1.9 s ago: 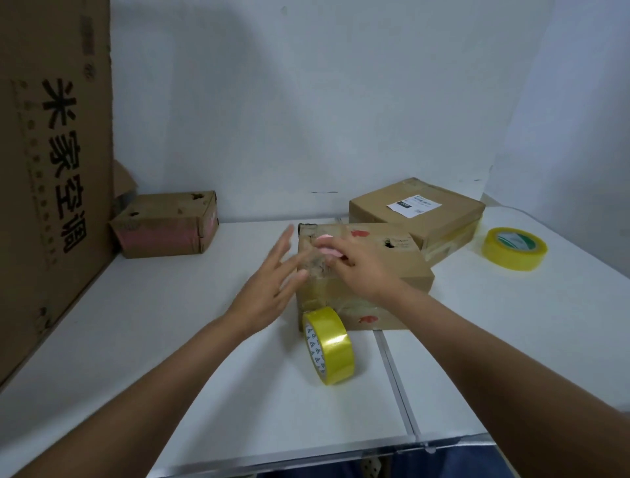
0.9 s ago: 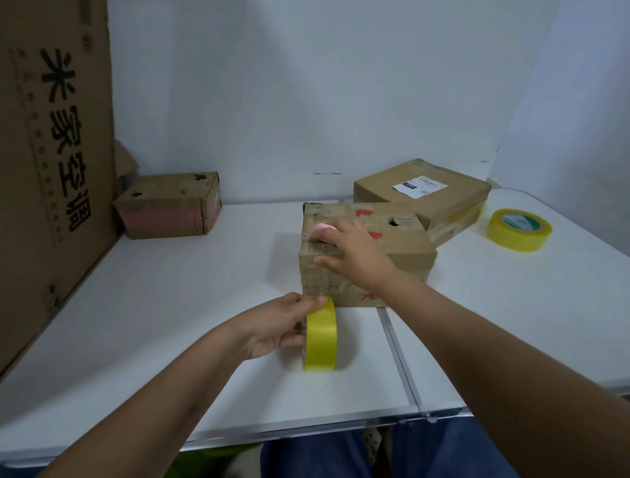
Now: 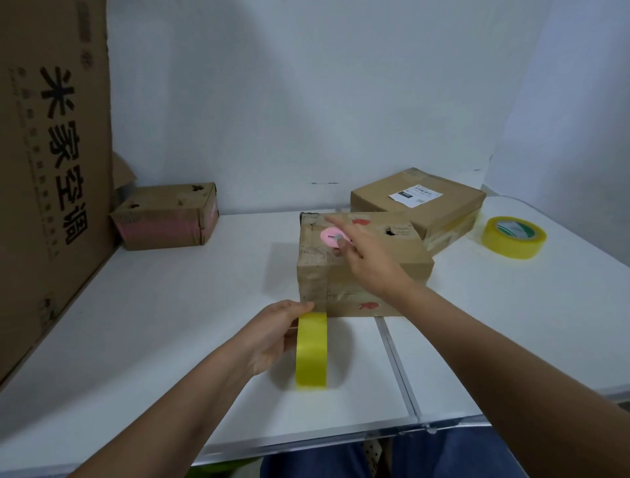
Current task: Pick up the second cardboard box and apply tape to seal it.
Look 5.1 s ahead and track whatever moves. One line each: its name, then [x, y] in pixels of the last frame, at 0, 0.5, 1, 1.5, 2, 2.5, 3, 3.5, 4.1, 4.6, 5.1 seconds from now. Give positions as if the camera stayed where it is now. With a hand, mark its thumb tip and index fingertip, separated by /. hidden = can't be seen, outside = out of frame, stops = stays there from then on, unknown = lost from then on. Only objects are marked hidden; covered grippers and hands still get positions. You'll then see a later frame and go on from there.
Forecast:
yellow tape roll with white patterned core: [311, 349] [310, 348] [311, 346] [311, 350] [312, 350] [306, 347] [308, 373] [306, 350] [352, 333] [377, 353] [377, 349]
small pink oval cutter: [334, 237] [326, 285] [337, 295] [345, 238] stops
left hand: [314, 304]/[317, 312] [314, 303]/[310, 309] [314, 303]/[306, 308] [316, 304]/[309, 310] [314, 304]/[309, 308] [310, 303]/[303, 308] [316, 329]/[306, 330] [297, 323]/[298, 324] [314, 328]/[323, 331] [348, 361]/[329, 362] [315, 276]/[327, 282]
right hand: [343, 241]/[327, 222] [319, 285]/[316, 284] [334, 290]/[339, 296] [349, 232]/[344, 229] [312, 272]/[306, 251] [313, 273]/[307, 254] [312, 272]/[308, 255] [309, 295]/[306, 251] [333, 301]/[337, 312] [336, 327]/[349, 332] [334, 247]/[331, 258]

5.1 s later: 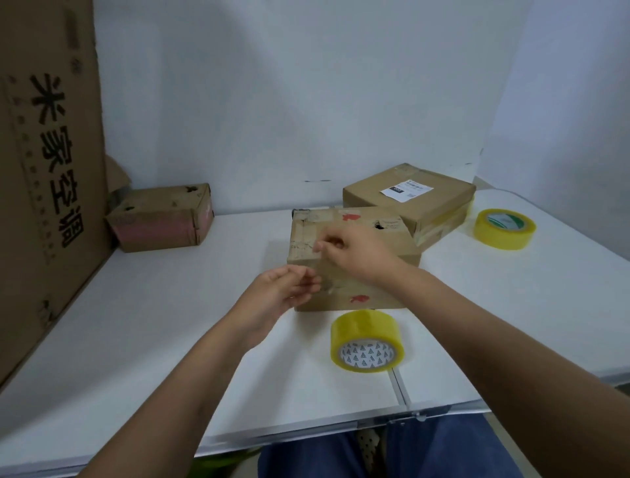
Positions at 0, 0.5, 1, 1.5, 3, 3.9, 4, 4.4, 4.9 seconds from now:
cardboard box with red marks: [352, 258] [352, 258] [352, 258] [352, 258] [319, 248] [308, 256] stops
small pink oval cutter: [333, 233] [333, 233] [333, 233] [333, 233] [380, 199] [329, 217] stops
left hand: [304, 272]/[317, 277] [305, 289]/[319, 294] [282, 244]/[292, 239] [307, 258]/[318, 233] [358, 233]/[323, 209] [313, 241]/[313, 237] stops
right hand: [322, 243]/[319, 254] [317, 246]/[312, 258] [325, 235]/[317, 247] [336, 239]/[326, 239] [379, 198]/[378, 196] [334, 230]/[319, 233] [334, 232]/[320, 235] [328, 237]/[319, 237] [323, 239]/[319, 235]

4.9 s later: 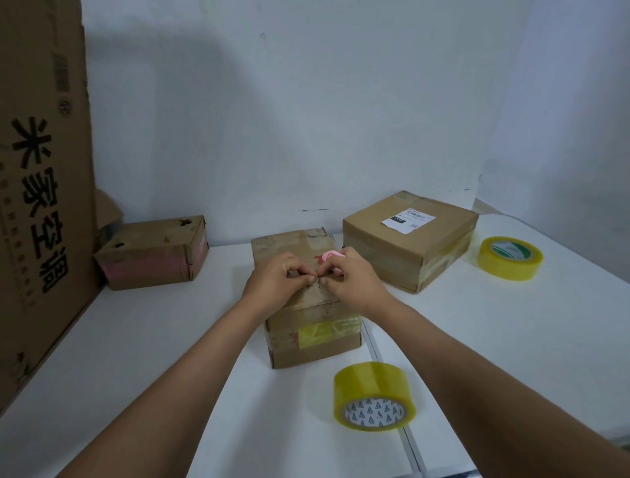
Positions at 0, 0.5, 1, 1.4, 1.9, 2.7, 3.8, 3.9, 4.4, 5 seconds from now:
yellow tape roll with white patterned core: [374, 396] [374, 396] [374, 396] [374, 396] [374, 396] [374, 396] [356, 403] [351, 406] [342, 387] [341, 389]
small pink oval cutter: [332, 256] [333, 256] [337, 254] [331, 251] [288, 252] stops
left hand: [314, 277]/[316, 276] [313, 271]/[313, 271] [298, 269]/[303, 256] [298, 278]/[296, 252] [281, 273]/[283, 253] [272, 359]/[281, 356] [326, 386]/[332, 391] [314, 365]/[321, 370] [316, 331]/[314, 341] [306, 271]/[308, 275]
right hand: [322, 279]/[318, 274] [322, 278]/[317, 268] [338, 265]/[317, 260] [327, 254]/[330, 243] [291, 245]/[290, 236] [326, 327]/[344, 344] [332, 358]/[330, 379] [316, 366]/[318, 393] [323, 367]/[314, 377] [322, 332]/[317, 360]

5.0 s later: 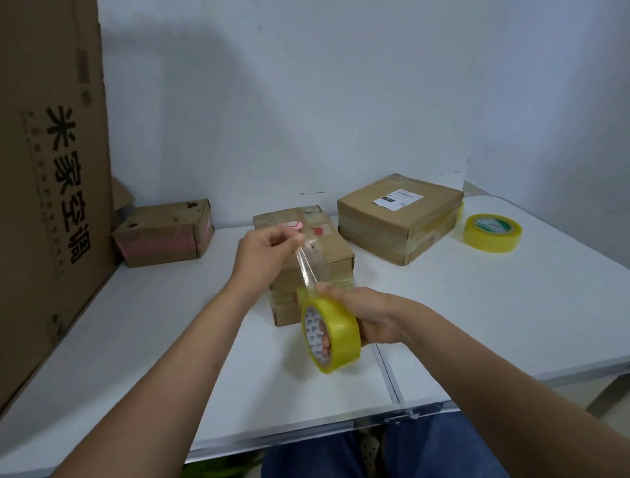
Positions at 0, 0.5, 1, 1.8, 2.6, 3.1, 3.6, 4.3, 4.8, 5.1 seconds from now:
yellow tape roll with white patterned core: [331, 334] [329, 304] [330, 298] [332, 300] [330, 302] [334, 310] [331, 324] [331, 318] stops
small pink oval cutter: [291, 226] [291, 226] [291, 226] [291, 226] [291, 226] [291, 226] [291, 226] [291, 226] [297, 220] [316, 210]
left hand: [301, 236]/[302, 240] [309, 228]/[307, 230] [305, 231]/[303, 228] [301, 233]/[297, 233] [307, 245]/[311, 232] [313, 252]/[315, 237] [321, 263]/[315, 236] [322, 264]/[318, 232] stops
right hand: [314, 286]/[311, 313] [320, 273]/[311, 289] [320, 267]/[312, 284] [322, 269]/[314, 285] [322, 273]/[314, 288] [328, 276]/[317, 296] [328, 287]/[314, 307] [299, 213]/[296, 213] [287, 220]/[302, 221] [315, 207]/[315, 204]

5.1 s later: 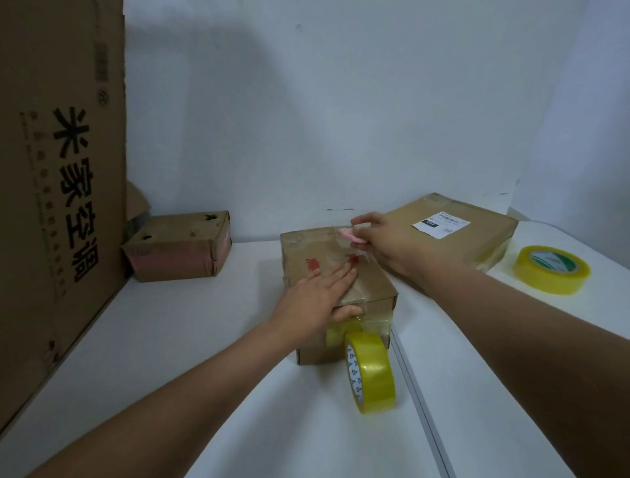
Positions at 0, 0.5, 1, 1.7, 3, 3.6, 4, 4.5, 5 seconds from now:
yellow tape roll with white patterned core: [370, 372] [370, 372] [370, 372] [368, 378] [356, 393] [354, 394] [356, 397] [356, 398] [354, 423]
small pink oval cutter: [352, 236] [373, 257] [376, 266] [361, 273] [370, 311] [371, 324] [359, 261] stops
left hand: [359, 304]/[355, 262] [357, 306]/[355, 265] [318, 317]/[332, 335] [368, 340]/[371, 350] [355, 342]/[359, 343] [352, 345]/[354, 346] [353, 347]/[357, 348] [352, 345]/[355, 349] [355, 369]/[354, 372]
right hand: [351, 232]/[351, 228] [381, 247]/[366, 254] [389, 261]/[374, 263] [355, 310]/[356, 286] [371, 313]/[370, 306] [373, 322]/[370, 321] [362, 257]/[357, 254] [350, 302]/[347, 283] [350, 300]/[347, 282]

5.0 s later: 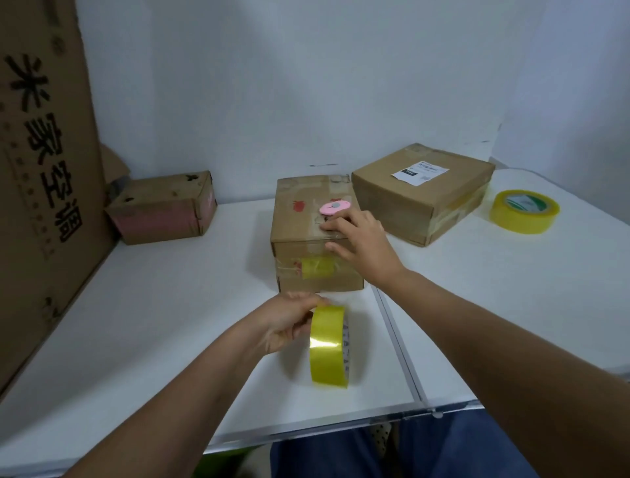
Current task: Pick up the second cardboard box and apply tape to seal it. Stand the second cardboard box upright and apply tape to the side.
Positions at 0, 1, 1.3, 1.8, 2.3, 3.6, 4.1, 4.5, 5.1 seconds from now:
cardboard box with red marks: [317, 234] [317, 234] [317, 234] [317, 234] [317, 234] [317, 234] [323, 230] [313, 212] [316, 234]
yellow tape roll with white patterned core: [330, 345] [439, 278] [433, 277] [422, 278] [426, 272] stops
small pink oval cutter: [335, 207] [335, 207] [335, 207] [335, 207] [335, 207] [350, 192] [408, 184] stops
left hand: [333, 303]/[331, 305] [404, 283]/[405, 290] [398, 289]/[402, 298] [378, 287]/[382, 314] [325, 234]/[341, 241] [336, 241]/[321, 202] [342, 243]/[331, 200] [309, 212]/[294, 182] [281, 202]/[286, 210]
right hand: [327, 244]/[325, 227] [413, 247]/[428, 258] [402, 252]/[425, 255] [388, 254]/[402, 257] [349, 225]/[334, 224] [348, 195]/[350, 183] [404, 180]/[415, 177] [399, 180]/[394, 176] [331, 211]/[341, 188]

